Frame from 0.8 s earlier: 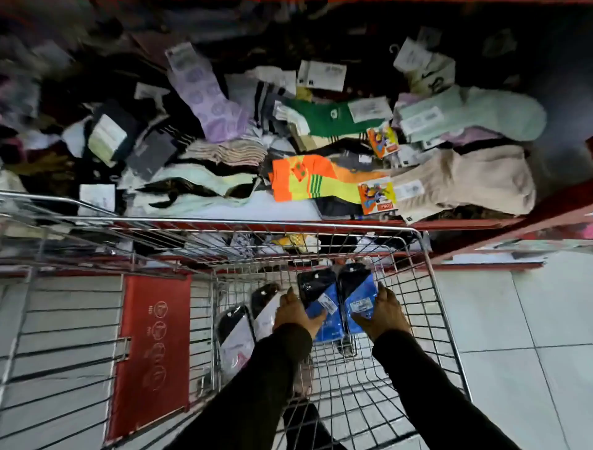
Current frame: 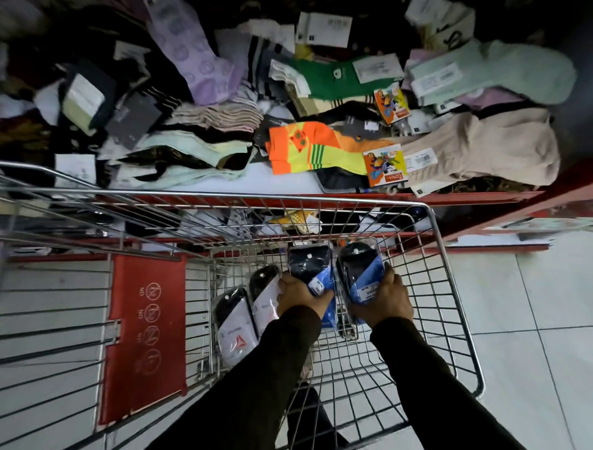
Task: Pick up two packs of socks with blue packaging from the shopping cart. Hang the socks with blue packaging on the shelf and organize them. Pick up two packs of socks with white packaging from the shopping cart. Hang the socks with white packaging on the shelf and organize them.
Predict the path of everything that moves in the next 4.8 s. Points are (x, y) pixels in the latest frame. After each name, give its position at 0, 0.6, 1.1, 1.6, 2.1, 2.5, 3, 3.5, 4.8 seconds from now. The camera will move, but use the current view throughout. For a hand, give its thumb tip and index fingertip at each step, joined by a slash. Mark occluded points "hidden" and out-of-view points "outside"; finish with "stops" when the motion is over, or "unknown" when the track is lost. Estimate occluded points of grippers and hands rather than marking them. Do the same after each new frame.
blue and black sock pack: (312, 281) (204, 181) hidden hidden hidden hidden hidden hidden hidden
blue and black sock pack: (361, 276) (392, 156) hidden hidden outside stops
white and black Reebok sock pack: (266, 299) (266, 299) (266, 299) (266, 299) (266, 299) (266, 299) (266, 299) (269, 298) outside
left hand: (331, 288)/(284, 276) (259, 234)/(122, 159) unknown
right hand: (346, 303)/(387, 269) (334, 249)/(458, 154) unknown

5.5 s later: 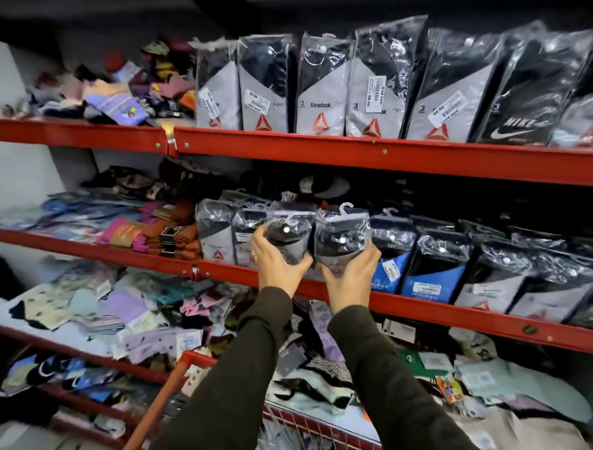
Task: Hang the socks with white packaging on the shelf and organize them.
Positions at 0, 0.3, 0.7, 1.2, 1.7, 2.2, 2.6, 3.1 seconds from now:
left hand: (310, 256)/(270, 228) (310, 263)/(271, 233) (297, 271)/(280, 226) (302, 269)/(311, 215) (307, 267)/(313, 216) (394, 278)/(393, 221) (393, 275)/(394, 224) (372, 263)/(347, 212)
right hand: (321, 266)/(363, 238) (322, 273)/(363, 245) (343, 274)/(356, 241) (328, 276)/(339, 219) (336, 265)/(333, 220) (410, 284)/(431, 228) (418, 279)/(437, 228) (383, 255)/(393, 214)

